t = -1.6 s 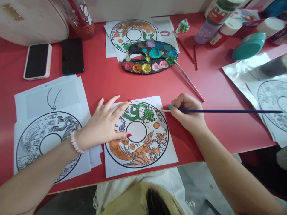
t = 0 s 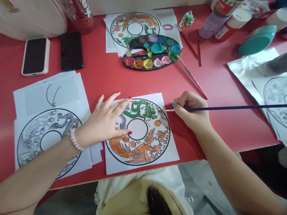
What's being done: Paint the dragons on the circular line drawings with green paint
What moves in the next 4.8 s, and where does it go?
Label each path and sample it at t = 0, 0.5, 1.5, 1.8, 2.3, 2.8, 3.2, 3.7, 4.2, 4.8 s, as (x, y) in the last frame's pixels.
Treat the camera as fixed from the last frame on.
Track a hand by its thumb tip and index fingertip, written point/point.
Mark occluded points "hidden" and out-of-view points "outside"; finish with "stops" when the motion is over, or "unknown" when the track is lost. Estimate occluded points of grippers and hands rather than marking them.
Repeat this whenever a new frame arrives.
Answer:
long dark blue paintbrush: (226, 108) (225, 108) (224, 107) (224, 107) (224, 106) (225, 106) (226, 106) (231, 104) (227, 104) (221, 102)
right hand: (170, 106)/(185, 110) (171, 107)/(185, 111) (175, 108)/(187, 111) (175, 108)/(188, 110) (174, 109)/(187, 111) (172, 106)/(187, 109) (173, 106)/(188, 109) (174, 108)/(187, 109) stops

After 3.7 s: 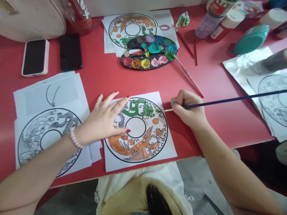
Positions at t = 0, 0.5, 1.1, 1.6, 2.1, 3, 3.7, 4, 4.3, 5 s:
long dark blue paintbrush: (224, 101) (221, 101) (215, 99) (213, 100) (214, 99) (214, 100) (194, 65) (191, 61) (198, 63) (221, 116)
right hand: (171, 106)/(183, 107) (172, 104)/(183, 106) (172, 106)/(184, 106) (172, 106)/(184, 107) (172, 105)/(185, 106) (170, 105)/(184, 107) (178, 41)/(181, 56) (177, 44)/(181, 57) (185, 38)/(182, 56) (174, 105)/(183, 117)

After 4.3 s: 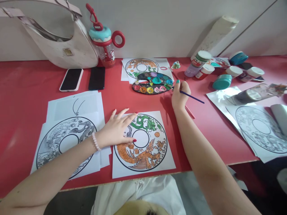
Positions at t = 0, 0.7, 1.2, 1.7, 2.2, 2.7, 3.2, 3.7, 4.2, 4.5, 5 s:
long dark blue paintbrush: (187, 94) (206, 133) (206, 132) (206, 132) (205, 132) (206, 131) (207, 131) (211, 131) (210, 131) (210, 130) (208, 132)
right hand: (177, 79)/(176, 88) (172, 122)/(179, 132) (172, 122)/(180, 132) (173, 123)/(181, 133) (172, 123)/(180, 132) (173, 123)/(182, 133) (173, 124)/(181, 133) (175, 123)/(183, 133) (175, 123)/(183, 133) (175, 122)/(183, 133) (173, 121)/(180, 132)

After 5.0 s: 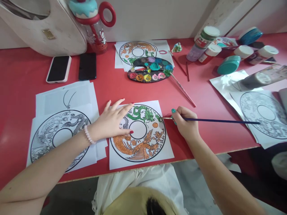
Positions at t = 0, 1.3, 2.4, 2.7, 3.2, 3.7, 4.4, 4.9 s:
long dark blue paintbrush: (210, 121) (211, 119) (211, 119) (211, 118) (211, 122) (211, 124) (196, 123) (188, 93)
right hand: (172, 111)/(179, 121) (172, 111)/(180, 122) (171, 110)/(178, 122) (171, 111)/(179, 122) (171, 110)/(178, 121) (171, 110)/(176, 118) (179, 106)/(172, 110) (182, 79)/(182, 86)

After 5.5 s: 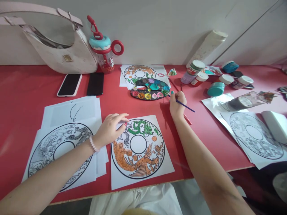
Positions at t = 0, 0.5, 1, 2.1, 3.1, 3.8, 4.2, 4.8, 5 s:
long dark blue paintbrush: (180, 103) (179, 121) (173, 125) (176, 127) (177, 128) (161, 159) (158, 162) (154, 164) (154, 164)
sheet with partly painted green dragon and orange phoenix circle: (139, 146) (139, 146) (139, 146) (139, 146) (139, 144) (146, 136) stops
left hand: (125, 123)/(130, 117) (124, 122)/(129, 115) (124, 121)/(128, 114) (124, 121)/(129, 114) (122, 124)/(129, 117) (128, 140)/(132, 120) (128, 141)/(132, 121) (127, 140)/(132, 121) (127, 142)/(132, 121)
right hand: (172, 91)/(174, 99) (156, 107)/(160, 117) (145, 116)/(154, 124) (145, 117)/(154, 124) (148, 116)/(153, 122) (148, 143)/(150, 152) (144, 145)/(148, 155) (141, 146)/(142, 156) (142, 146)/(144, 155)

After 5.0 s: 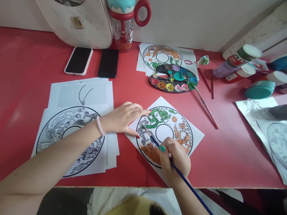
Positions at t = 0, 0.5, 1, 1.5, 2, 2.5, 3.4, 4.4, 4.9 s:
long dark blue paintbrush: (178, 172) (177, 171) (177, 171) (175, 172) (178, 175) (177, 176) (179, 176) (181, 179) (184, 180)
right hand: (161, 146)/(164, 159) (160, 145)/(162, 158) (159, 146)/(160, 157) (157, 149)/(161, 161) (159, 150)/(162, 162) (159, 151)/(161, 163) (161, 151)/(162, 163) (164, 155)/(166, 167) (168, 154)/(168, 166)

